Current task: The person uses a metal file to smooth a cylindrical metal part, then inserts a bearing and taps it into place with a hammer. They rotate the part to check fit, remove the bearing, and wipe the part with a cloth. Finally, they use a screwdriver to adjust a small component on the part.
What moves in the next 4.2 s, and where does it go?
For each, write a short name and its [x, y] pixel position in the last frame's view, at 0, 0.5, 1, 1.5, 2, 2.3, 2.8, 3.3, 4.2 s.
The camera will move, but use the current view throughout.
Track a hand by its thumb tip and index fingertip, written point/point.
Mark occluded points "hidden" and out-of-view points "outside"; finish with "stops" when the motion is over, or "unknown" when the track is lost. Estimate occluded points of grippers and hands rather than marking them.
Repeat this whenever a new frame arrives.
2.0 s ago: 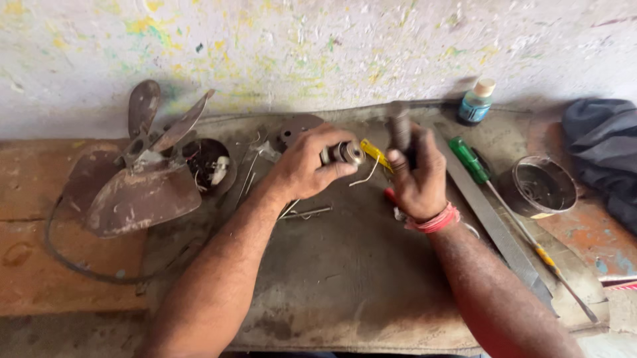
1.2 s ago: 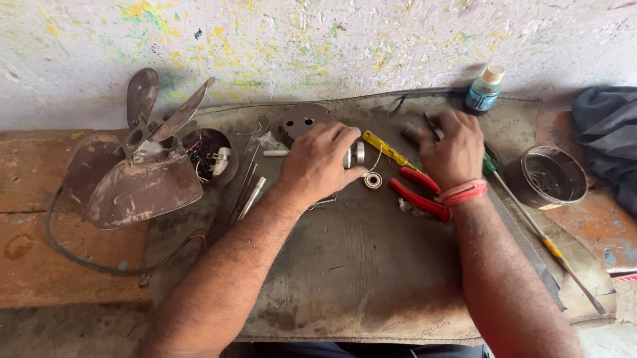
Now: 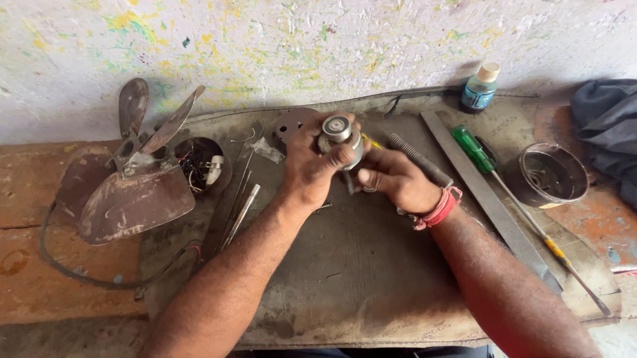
metal motor rotor with shaft and bearings: [341, 145] [338, 135] [346, 136] [342, 137] [347, 143] [369, 165] [362, 149] [369, 154] [366, 149]
left hand: [348, 153]/[349, 121] [320, 137]/[325, 112] [328, 141]/[327, 125] [325, 143]/[325, 123] [330, 155]/[332, 138] [364, 184]/[363, 154] [362, 151]/[363, 136] [348, 152]/[354, 143] [369, 138]/[354, 134]
right hand: [355, 176]/[341, 168] [374, 156]/[371, 163] [398, 146]/[400, 139] [394, 148]/[399, 139] [424, 125]/[404, 130] [422, 127]/[408, 127] [349, 177]/[370, 130] [361, 176]/[369, 138] [411, 126]/[372, 133]

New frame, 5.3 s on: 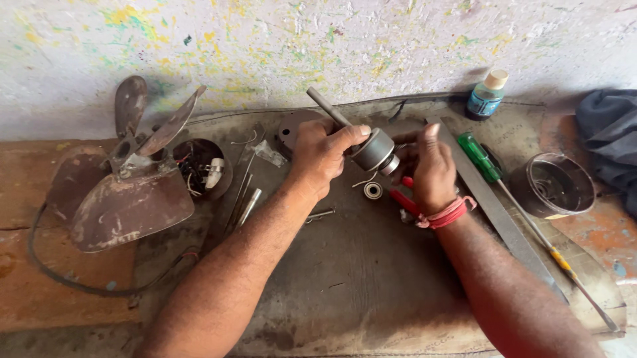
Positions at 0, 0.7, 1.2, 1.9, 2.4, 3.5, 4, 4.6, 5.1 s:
metal motor rotor with shaft and bearings: [372, 150] [367, 150] [372, 152] [365, 162] [369, 172] [360, 163] [361, 167] [357, 165] [369, 174]
blue-grey cloth: [609, 139] [609, 139] [609, 139] [609, 139] [609, 139] [609, 139] [595, 189] [583, 233] [537, 231]
left hand: [363, 129]/[358, 141] [359, 132]/[358, 137] [362, 129]/[356, 139] [361, 140]/[360, 145] [373, 161]/[365, 157] [373, 177]/[365, 152] [371, 184]/[358, 156] [373, 182]/[361, 151] [376, 188]/[376, 158]
right hand: [438, 121]/[396, 138] [364, 178]/[390, 137] [369, 170]/[393, 140] [405, 143]/[379, 142] [358, 198]/[358, 163] unknown

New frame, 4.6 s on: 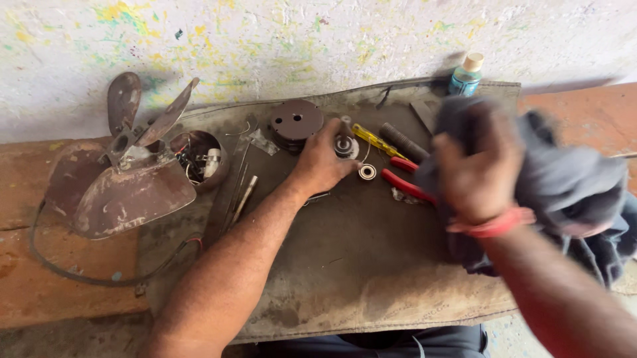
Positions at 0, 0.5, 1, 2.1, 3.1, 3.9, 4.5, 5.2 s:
metal motor rotor with shaft and bearings: [344, 147] [356, 154] [359, 157] [357, 147] [364, 150] [352, 160] [353, 140] [351, 143]
blue-grey cloth: [547, 189] [510, 195] [513, 195] [515, 197] [514, 197] [513, 189] [520, 191] [513, 195]
left hand: [360, 163]/[348, 133] [363, 168]/[362, 139] [361, 166]/[367, 143] [361, 167]/[361, 133] [361, 170]/[365, 132] [351, 173]/[359, 137] [348, 148]/[363, 135] [348, 148]/[360, 138]
right hand: [453, 136]/[472, 119] [372, 167]/[375, 143] [375, 165]/[379, 143] [372, 159]/[386, 136] [377, 159]/[381, 147] [375, 166]/[366, 153] [378, 147]/[378, 150] [374, 150]/[367, 152]

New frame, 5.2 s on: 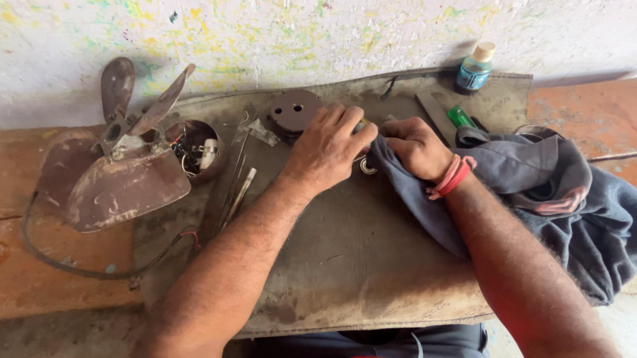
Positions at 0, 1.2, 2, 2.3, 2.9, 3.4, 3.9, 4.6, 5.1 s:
metal motor rotor with shaft and bearings: [358, 134] [354, 143] [358, 141] [360, 145] [360, 144] [363, 148] [366, 127] [355, 135] [354, 133]
left hand: [355, 140]/[368, 129] [347, 149]/[365, 118] [354, 157]/[366, 106] [349, 155]/[377, 98] [353, 150]/[377, 95] [352, 142]/[392, 103] [374, 143]/[364, 94] [370, 135]/[361, 114] [366, 141]/[360, 115]
right hand: [383, 143]/[374, 145] [380, 149]/[380, 132] [417, 111]/[417, 105] [377, 157]/[370, 129] [404, 115]/[401, 113] [381, 164]/[374, 137] [376, 153]/[380, 125] [392, 136]/[384, 134] [374, 157]/[375, 135]

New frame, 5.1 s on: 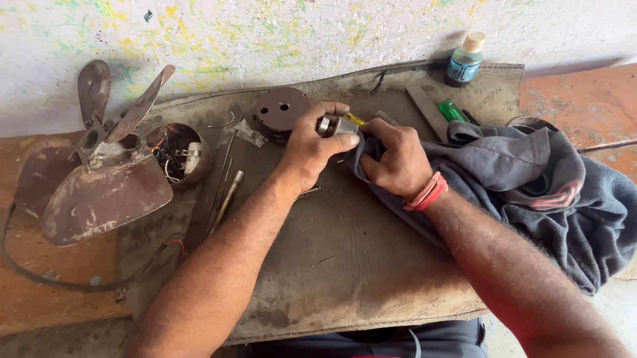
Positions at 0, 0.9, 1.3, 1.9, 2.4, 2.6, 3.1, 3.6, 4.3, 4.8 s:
left hand: [354, 140]/[348, 113] [351, 136]/[344, 109] [351, 130]/[347, 116] [354, 133]/[346, 112] [356, 140]/[348, 109] [355, 139]/[349, 106] [353, 132]/[344, 107] [359, 135]/[349, 106] [359, 136]/[352, 110] [345, 124]/[338, 104]
right hand: [363, 155]/[363, 133] [362, 156]/[363, 138] [366, 155]/[361, 140] [360, 156]/[363, 138] [366, 131]/[361, 135] [367, 134]/[362, 137] [360, 154]/[365, 142] [365, 142]/[366, 142] [365, 133]/[359, 142] [367, 145]/[367, 138]

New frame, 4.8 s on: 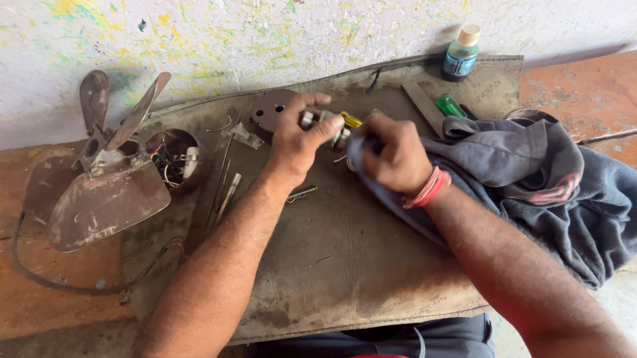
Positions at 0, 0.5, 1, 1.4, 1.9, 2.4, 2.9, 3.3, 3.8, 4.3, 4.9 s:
metal motor rotor with shaft and bearings: [326, 126] [331, 133] [312, 115] [326, 133] [349, 157] [348, 156] [345, 149] [343, 156] [343, 155] [341, 141] [349, 159]
left hand: [339, 125]/[332, 105] [344, 137]/[342, 104] [316, 116]/[311, 81] [346, 153]/[336, 114] [361, 170]/[355, 131] [357, 169]/[351, 132] [355, 170]/[347, 125] [345, 165]/[349, 119] [352, 176]/[347, 132] [344, 162]/[342, 117] [354, 181]/[346, 125]
right hand: [362, 145]/[361, 138] [359, 144]/[356, 148] [394, 105]/[383, 115] [409, 100]/[400, 107] [365, 136]/[359, 146] [362, 142]/[356, 147] [369, 130]/[363, 135] [352, 152]/[350, 137] [367, 130]/[369, 133] [367, 137]/[362, 128] [369, 129]/[369, 129]

